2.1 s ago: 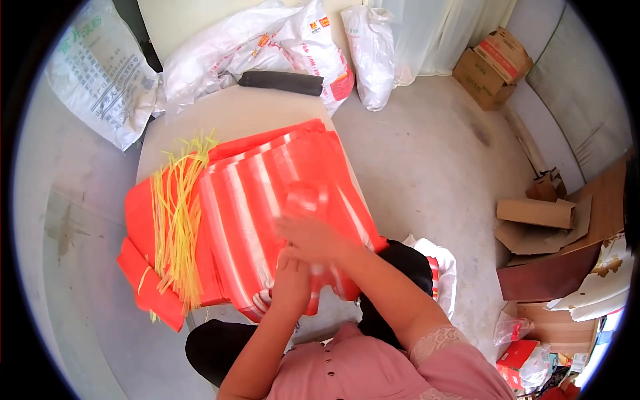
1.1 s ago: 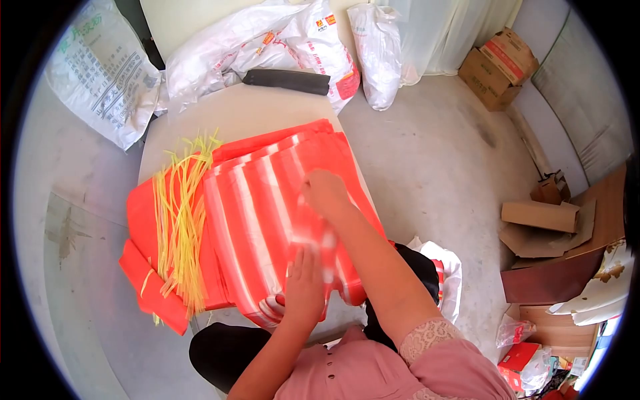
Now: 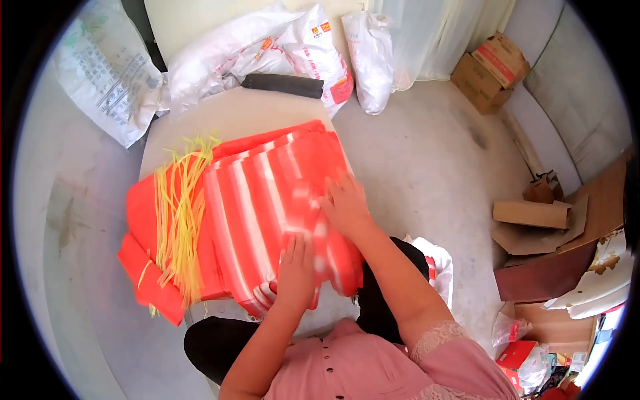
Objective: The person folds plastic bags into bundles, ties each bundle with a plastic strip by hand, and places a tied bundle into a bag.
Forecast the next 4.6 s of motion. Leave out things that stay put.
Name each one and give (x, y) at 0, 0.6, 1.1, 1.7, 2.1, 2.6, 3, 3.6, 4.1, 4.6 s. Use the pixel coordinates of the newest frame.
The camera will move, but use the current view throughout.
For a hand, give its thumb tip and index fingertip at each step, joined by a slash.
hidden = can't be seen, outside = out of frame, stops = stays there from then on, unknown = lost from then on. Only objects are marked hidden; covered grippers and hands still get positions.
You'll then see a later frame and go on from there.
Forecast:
folded red and white bag bundle: (303, 240) (296, 248) (289, 251) (289, 249) (293, 241) (292, 237) (293, 235) (324, 234) (317, 230) (317, 230)
yellow plastic tie strip: hidden hidden hidden hidden hidden hidden (217, 208) (257, 227) (283, 229) (291, 231)
left hand: (308, 264)/(307, 239) (287, 299)/(284, 287) (297, 293)/(302, 287) (306, 291)/(298, 280) (227, 273)/(217, 266) (213, 276)/(198, 267) (259, 265)/(261, 254) (316, 238)/(303, 230) (312, 236)/(298, 226) (311, 236)/(302, 227)
right hand: (319, 199)/(326, 183) (298, 241)/(300, 214) (287, 253)/(294, 215) (286, 255)/(296, 208) (292, 245)/(303, 198) (290, 236)/(303, 197) (293, 230)/(307, 197) (323, 233)/(338, 194) (364, 225)/(365, 220) (355, 209)/(338, 212)

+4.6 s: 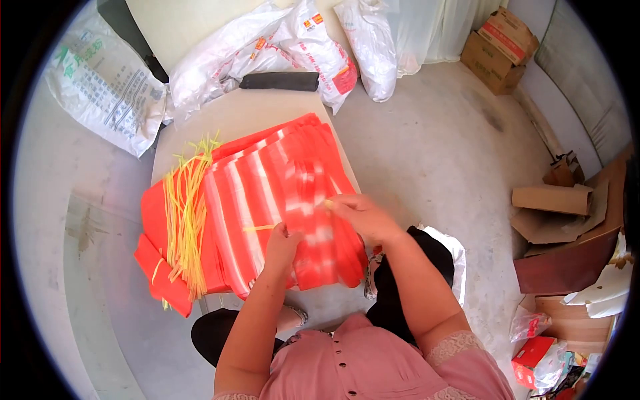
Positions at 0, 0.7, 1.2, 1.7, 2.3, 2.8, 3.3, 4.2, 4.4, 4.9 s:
yellow plastic tie strip: (278, 226) (281, 209) (285, 201) (286, 202) (283, 213) (285, 209) (296, 220) (304, 223) stops
left hand: (302, 230)/(296, 221) (271, 230)/(270, 220) (278, 228)/(275, 225) (265, 226)/(264, 224) (288, 229)/(289, 213) (290, 220)/(288, 220) (290, 220)/(292, 219) (297, 226)/(292, 240) stops
right hand: (334, 202)/(320, 206) (288, 212)/(289, 218) (291, 232)/(284, 219) (291, 235)/(289, 226) (288, 224)/(293, 225) (301, 226)/(293, 214) (301, 225)/(303, 223) (319, 214)/(318, 210) (322, 214)/(323, 213) (305, 221)/(312, 225)

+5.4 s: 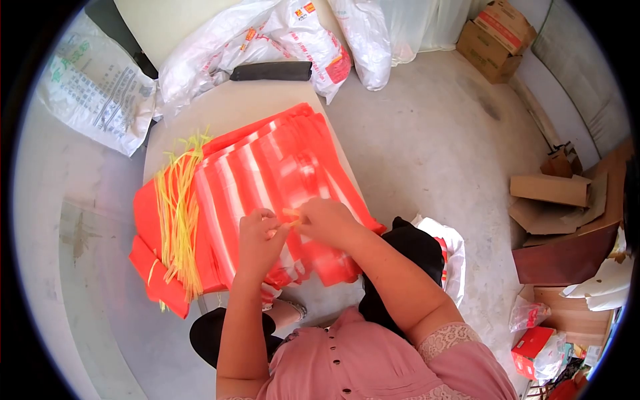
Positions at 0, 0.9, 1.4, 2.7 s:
yellow plastic tie strip: (292, 219) (287, 199) (295, 195) (298, 221)
left hand: (286, 226)/(282, 226) (294, 212)/(300, 217) (299, 221)/(297, 219) (275, 221)/(264, 211)
right hand: (298, 224)/(309, 224) (305, 215)/(305, 212) (307, 218)/(300, 213) (315, 214)/(316, 207)

